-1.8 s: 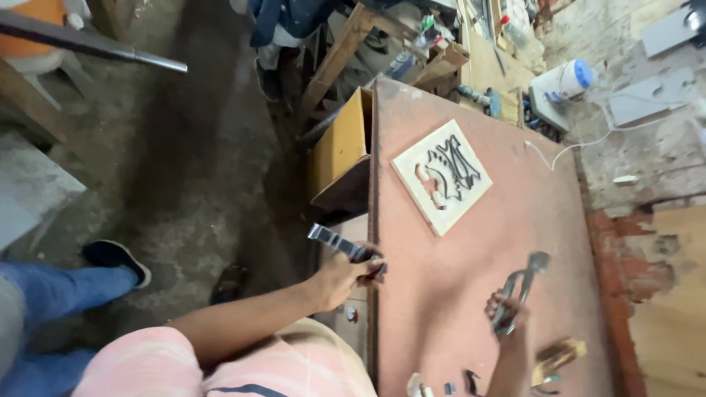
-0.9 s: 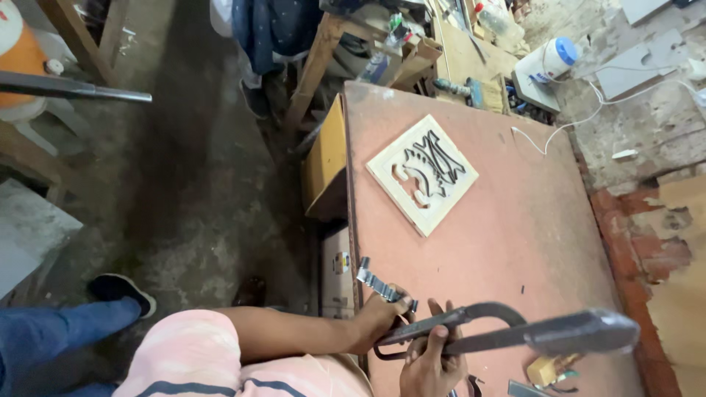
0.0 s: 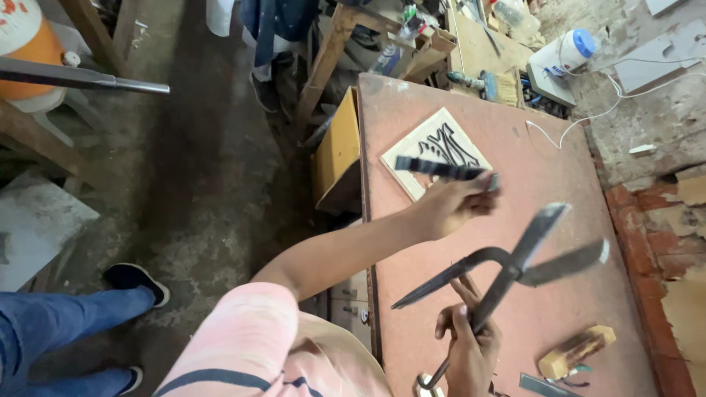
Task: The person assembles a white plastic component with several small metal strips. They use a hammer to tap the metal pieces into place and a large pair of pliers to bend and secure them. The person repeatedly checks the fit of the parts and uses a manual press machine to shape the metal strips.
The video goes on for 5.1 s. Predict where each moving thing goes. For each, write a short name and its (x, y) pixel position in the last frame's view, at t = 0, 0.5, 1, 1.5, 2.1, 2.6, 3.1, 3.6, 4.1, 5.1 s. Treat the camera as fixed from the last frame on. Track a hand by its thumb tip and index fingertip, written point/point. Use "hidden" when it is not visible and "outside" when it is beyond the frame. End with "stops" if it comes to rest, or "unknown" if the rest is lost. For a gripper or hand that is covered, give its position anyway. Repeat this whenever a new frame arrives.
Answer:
bent dark metal strip: (446, 170) (475, 170) (469, 181) (458, 178) (444, 178) (436, 182) (482, 189) (468, 197) (486, 185) (472, 168)
large steel shears (tin snips): (499, 287) (474, 261) (473, 264) (470, 260) (451, 246) (448, 245) (486, 256) (478, 253) (456, 231) (458, 216)
left hand: (486, 175)/(491, 183) (515, 178)/(530, 190) (501, 188)/(516, 183) (489, 178)/(507, 182) (471, 185)/(482, 188) (458, 191)/(469, 191) (512, 199)/(521, 210) (487, 222)/(503, 219) (457, 219)/(458, 189) (484, 185)/(497, 181)
right hand: (461, 306)/(454, 286) (435, 286)/(436, 267) (438, 282)/(442, 263) (432, 280)/(438, 260) (415, 276)/(426, 248) (421, 272)/(424, 251) (448, 274)/(454, 252) (440, 275)/(444, 250) (428, 249)/(430, 234) (427, 242)/(431, 217)

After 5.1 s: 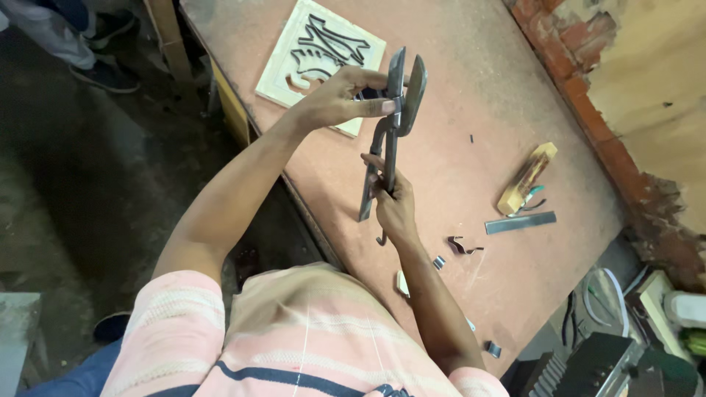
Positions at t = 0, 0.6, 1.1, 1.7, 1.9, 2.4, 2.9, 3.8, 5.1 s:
large steel shears (tin snips): (390, 143) (392, 149) (393, 154) (395, 158) (395, 156) (385, 157) stops
left hand: (393, 110)/(406, 93) (400, 111)/(402, 105) (403, 121)/(405, 110) (408, 125)/(405, 116) (398, 121)/(408, 111) (381, 113)/(393, 110) (374, 113)/(390, 106) (379, 111)/(400, 98) (378, 116)/(403, 100)
right hand: (373, 185)/(365, 158) (374, 197)/(366, 165) (374, 201)/(365, 171) (373, 194)/(365, 174) (374, 196)/(365, 174) (369, 202)/(360, 173) (365, 200)/(357, 171) (368, 196)/(360, 169) (365, 194)/(360, 168)

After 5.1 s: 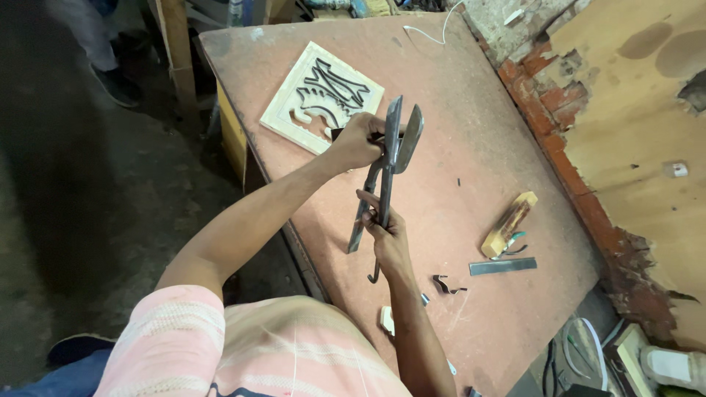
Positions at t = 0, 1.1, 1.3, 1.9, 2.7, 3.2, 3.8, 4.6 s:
bent dark metal strip: (373, 137) (380, 141) (381, 141) (381, 140) (351, 119) (350, 119) (350, 108) (340, 112)
left hand: (382, 148)/(406, 135) (392, 145)/(410, 138) (390, 146)/(411, 138) (390, 149)/(414, 139) (384, 142)/(412, 141) (385, 145)/(403, 148) (393, 139)/(402, 139) (384, 134)/(396, 137)
right hand: (364, 221)/(361, 195) (371, 216)/(364, 211) (370, 213)/(363, 211) (367, 211)/(377, 204) (341, 238)/(355, 219) (345, 241)/(357, 230) (373, 209)/(369, 195) (350, 230)/(361, 208)

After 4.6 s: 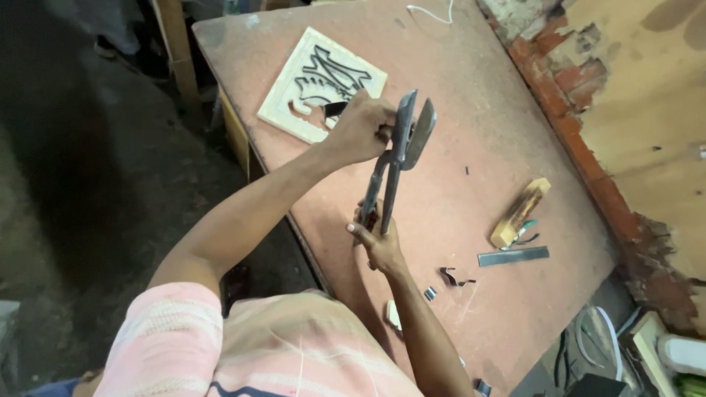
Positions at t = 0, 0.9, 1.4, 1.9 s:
bent dark metal strip: (338, 108) (382, 144) (309, 318) (272, 334)
large steel shears (tin snips): (393, 176) (429, 218) (442, 216) (442, 216)
left hand: (383, 132)/(395, 135) (385, 153)/(388, 146) (329, 328)/(333, 314) (293, 341)/(297, 330)
right hand: (348, 228)/(359, 206) (402, 239)/(403, 236) (392, 224)/(401, 206) (347, 262)/(363, 222)

